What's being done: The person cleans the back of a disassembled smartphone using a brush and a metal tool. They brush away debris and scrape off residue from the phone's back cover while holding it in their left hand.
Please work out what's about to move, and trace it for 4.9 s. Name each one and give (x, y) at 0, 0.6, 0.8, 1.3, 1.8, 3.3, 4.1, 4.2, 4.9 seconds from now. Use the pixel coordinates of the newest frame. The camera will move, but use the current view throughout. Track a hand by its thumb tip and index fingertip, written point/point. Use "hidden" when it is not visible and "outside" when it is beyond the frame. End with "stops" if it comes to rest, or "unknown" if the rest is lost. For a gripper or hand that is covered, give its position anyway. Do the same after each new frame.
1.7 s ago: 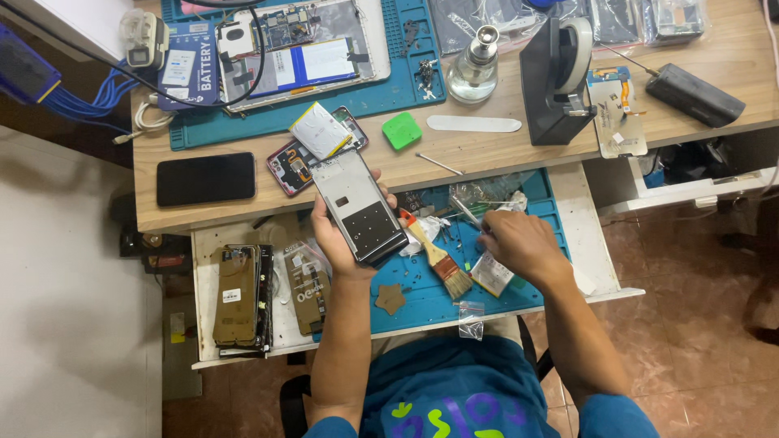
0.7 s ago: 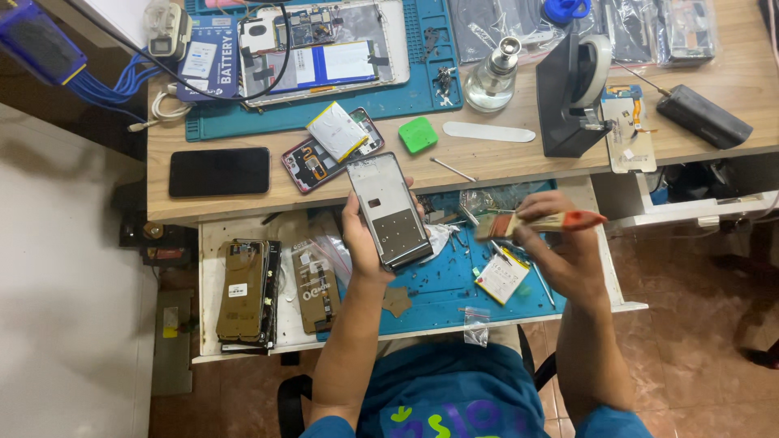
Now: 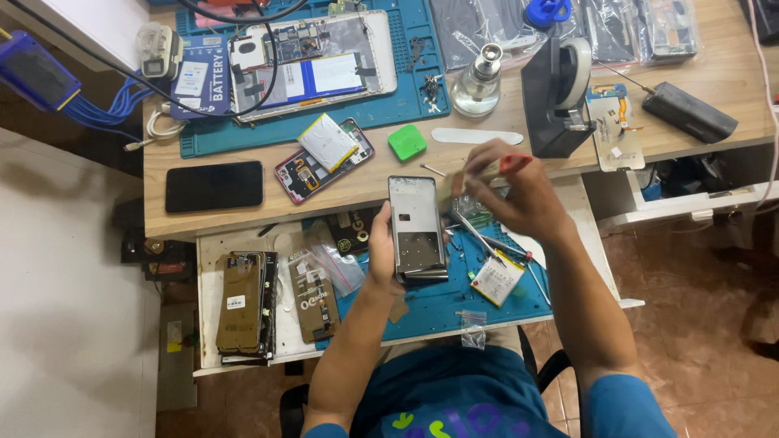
gray smartphone back frame: (416, 227) (429, 233) (428, 234) (427, 234) (433, 236) (430, 233) (414, 225) (415, 226) (377, 214)
wooden brush with red tip: (487, 170) (495, 171) (491, 181) (483, 185) (480, 162) (463, 206) (483, 191) (465, 199) (517, 217)
left hand: (396, 210)/(435, 214) (410, 216)/(453, 223) (410, 216)/(454, 224) (409, 212)/(449, 216) (417, 211)/(462, 225) (412, 211)/(449, 214) (389, 209)/(430, 204) (389, 210)/(427, 202) (344, 205)/(392, 186)
right hand: (470, 189)/(471, 182) (483, 182)/(484, 174) (476, 194)/(479, 186) (468, 200)/(468, 190) (466, 167)/(472, 164) (449, 220)/(448, 216) (469, 196)/(473, 193) (453, 210)/(457, 205) (497, 211)/(488, 216)

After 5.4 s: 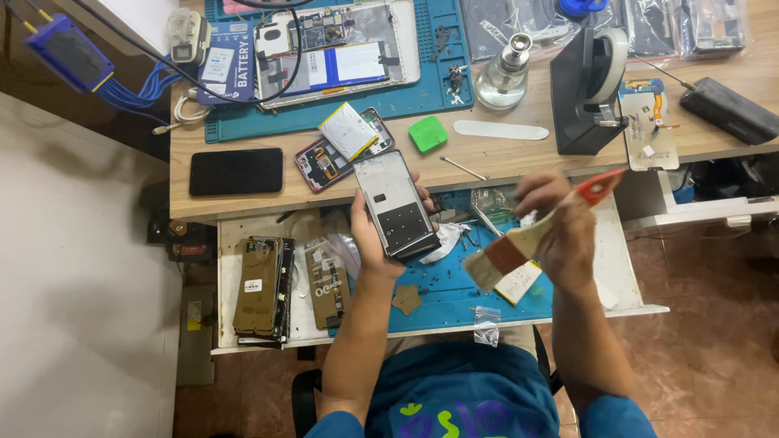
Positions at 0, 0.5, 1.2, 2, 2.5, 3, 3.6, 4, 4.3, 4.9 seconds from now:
gray smartphone back frame: (396, 204) (406, 206) (418, 210) (414, 210) (407, 209) (401, 208) (390, 208) (382, 207) (376, 205) (371, 209)
wooden brush with red tip: (538, 231) (490, 188) (492, 175) (508, 226) (536, 239) (488, 245) (494, 244) (510, 220) (437, 273) (456, 304)
left hand: (365, 196)/(418, 180) (375, 196)/(426, 185) (389, 196)/(440, 192) (385, 199)/(430, 188) (378, 196)/(425, 185) (367, 196)/(418, 181) (356, 202)/(398, 178) (344, 206)/(394, 180) (340, 204)/(389, 177) (329, 216)/(375, 180)
right hand: (574, 207)/(522, 224) (480, 188)/(483, 185) (472, 183)/(472, 180) (525, 219)/(482, 266) (598, 216)/(533, 227) (496, 242)/(489, 255) (484, 248)/(489, 257) (498, 213)/(506, 222) (429, 302)/(428, 290) (503, 246)/(498, 224)

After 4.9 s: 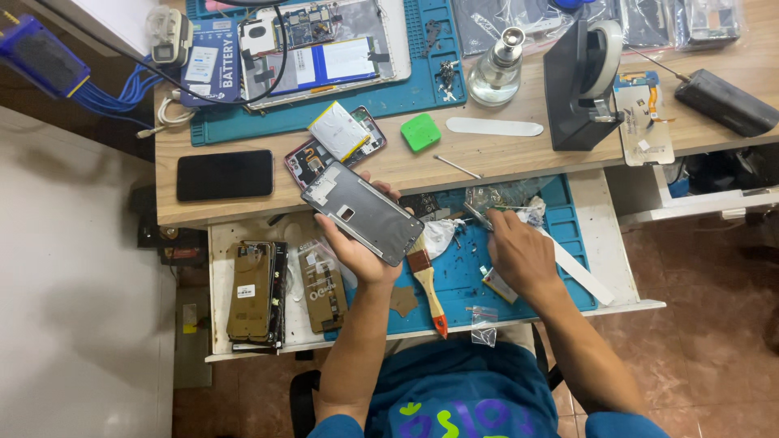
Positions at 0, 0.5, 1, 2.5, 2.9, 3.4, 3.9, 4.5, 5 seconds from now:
gray smartphone back frame: (363, 213) (364, 216) (365, 221) (422, 253) (423, 256) stops
silver metal precision knife: (480, 218) (533, 247) (489, 250) (603, 249) (589, 246) (594, 252) (604, 256) (609, 260) (605, 266)
left hand: (320, 221)/(367, 182) (321, 222)/(367, 185) (330, 239)/(364, 191) (465, 293)/(412, 220) (462, 295)/(415, 224) (470, 293)/(429, 224) (474, 293)/(437, 225) (478, 289)/(449, 223) (481, 283)/(455, 217)
right hand: (498, 244)/(493, 222) (507, 244)/(519, 243) (461, 254)/(459, 239) (493, 234)/(496, 231) (491, 232)/(493, 229) (493, 237)/(493, 237) (488, 234)/(484, 230) (489, 236)/(486, 234) (490, 241)/(489, 241)

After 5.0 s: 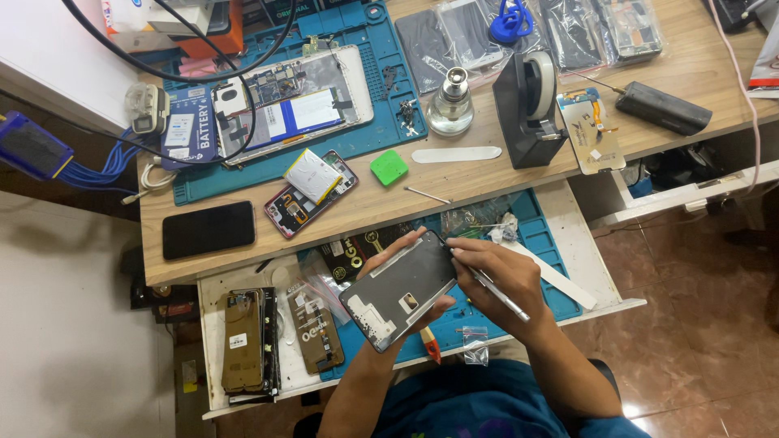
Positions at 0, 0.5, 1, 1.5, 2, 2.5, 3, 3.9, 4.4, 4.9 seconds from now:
gray smartphone back frame: (399, 291) (404, 291) (398, 282) (405, 284) (413, 294) (405, 290) (397, 283) (390, 272) (394, 281) (395, 282)
silver metal precision knife: (495, 292) (499, 291) (506, 270) (516, 268) (515, 288) (505, 291) (518, 244) (501, 229) (504, 254) (527, 253)
left hand: (456, 306)/(423, 247) (464, 313)/(421, 251) (449, 319)/(407, 251) (449, 317)/(399, 254) (469, 319)/(407, 264) (464, 324)/(417, 253) (440, 323)/(395, 247) (415, 317)/(391, 242) (436, 322)/(389, 247) (448, 314)/(390, 245)
right hand: (454, 266)/(453, 266) (458, 265)/(456, 266) (466, 258)/(461, 254) (470, 258)/(473, 255) (468, 261)/(470, 261) (461, 265)/(459, 263) (490, 241)/(469, 233) (472, 238)/(467, 255) (484, 250)/(462, 250) (493, 254)/(482, 247)

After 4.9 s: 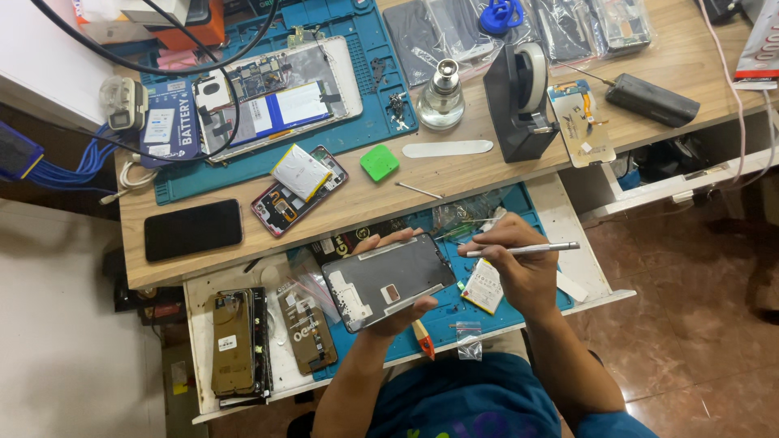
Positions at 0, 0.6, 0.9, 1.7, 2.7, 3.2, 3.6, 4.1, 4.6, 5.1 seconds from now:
gray smartphone back frame: (388, 281) (397, 286) (397, 286) (399, 289) (398, 288) (393, 285) (398, 289) (405, 294) stops
silver metal precision knife: (521, 249) (497, 274) (494, 277) (493, 279) (503, 282) (500, 287) (499, 287) (500, 290) (502, 290) (499, 282)
left hand: (442, 312)/(382, 244) (453, 310)/(413, 249) (456, 307)/(413, 252) (460, 314)/(403, 249) (458, 313)/(397, 252) (456, 316)/(396, 254) (461, 318)/(397, 256) (465, 319)/(395, 261) (472, 316)/(402, 259) (465, 319)/(408, 256)
right hand: (487, 251)/(476, 244) (452, 262)/(450, 255) (449, 261)/(450, 255) (452, 258)/(452, 254) (458, 257)/(461, 260) (458, 259)/(459, 261) (458, 260)/(462, 259) (458, 260)/(460, 259) (460, 261)/(463, 259) (458, 258)/(459, 254)

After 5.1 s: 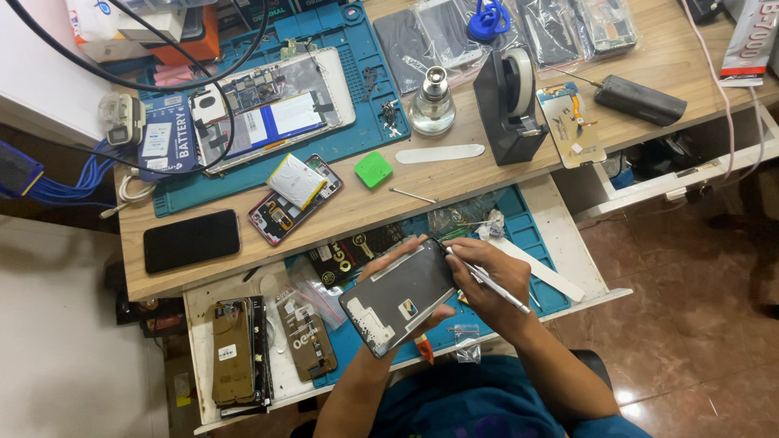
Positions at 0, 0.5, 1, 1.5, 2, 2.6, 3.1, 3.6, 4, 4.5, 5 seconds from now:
gray smartphone back frame: (399, 297) (392, 291) (402, 303) (393, 291) (380, 277) (382, 270) (378, 270) (371, 264) (374, 266) (378, 265) (372, 274)
silver metal precision knife: (492, 283) (506, 265) (490, 242) (497, 238) (508, 244) (497, 247) (499, 260) (514, 253) (476, 231) (483, 224) (489, 267)
left hand: (460, 321)/(401, 260) (442, 326)/(386, 260) (457, 337)/(399, 263) (442, 331)/(389, 259) (410, 319)/(378, 247) (385, 313)/(389, 242) (385, 310)/(385, 240) (383, 304)/(368, 237) (387, 309)/(374, 238) (397, 308)/(380, 237) (413, 311)/(359, 244)
right hand: (451, 261)/(451, 256) (463, 260)/(462, 250) (447, 259)/(455, 235) (461, 243)/(465, 233) (504, 232)/(465, 241) (520, 230)/(464, 244) (476, 260)/(467, 247) (477, 254)/(474, 237) (433, 247)/(441, 219) (453, 232)/(452, 214) (460, 280)/(454, 257)

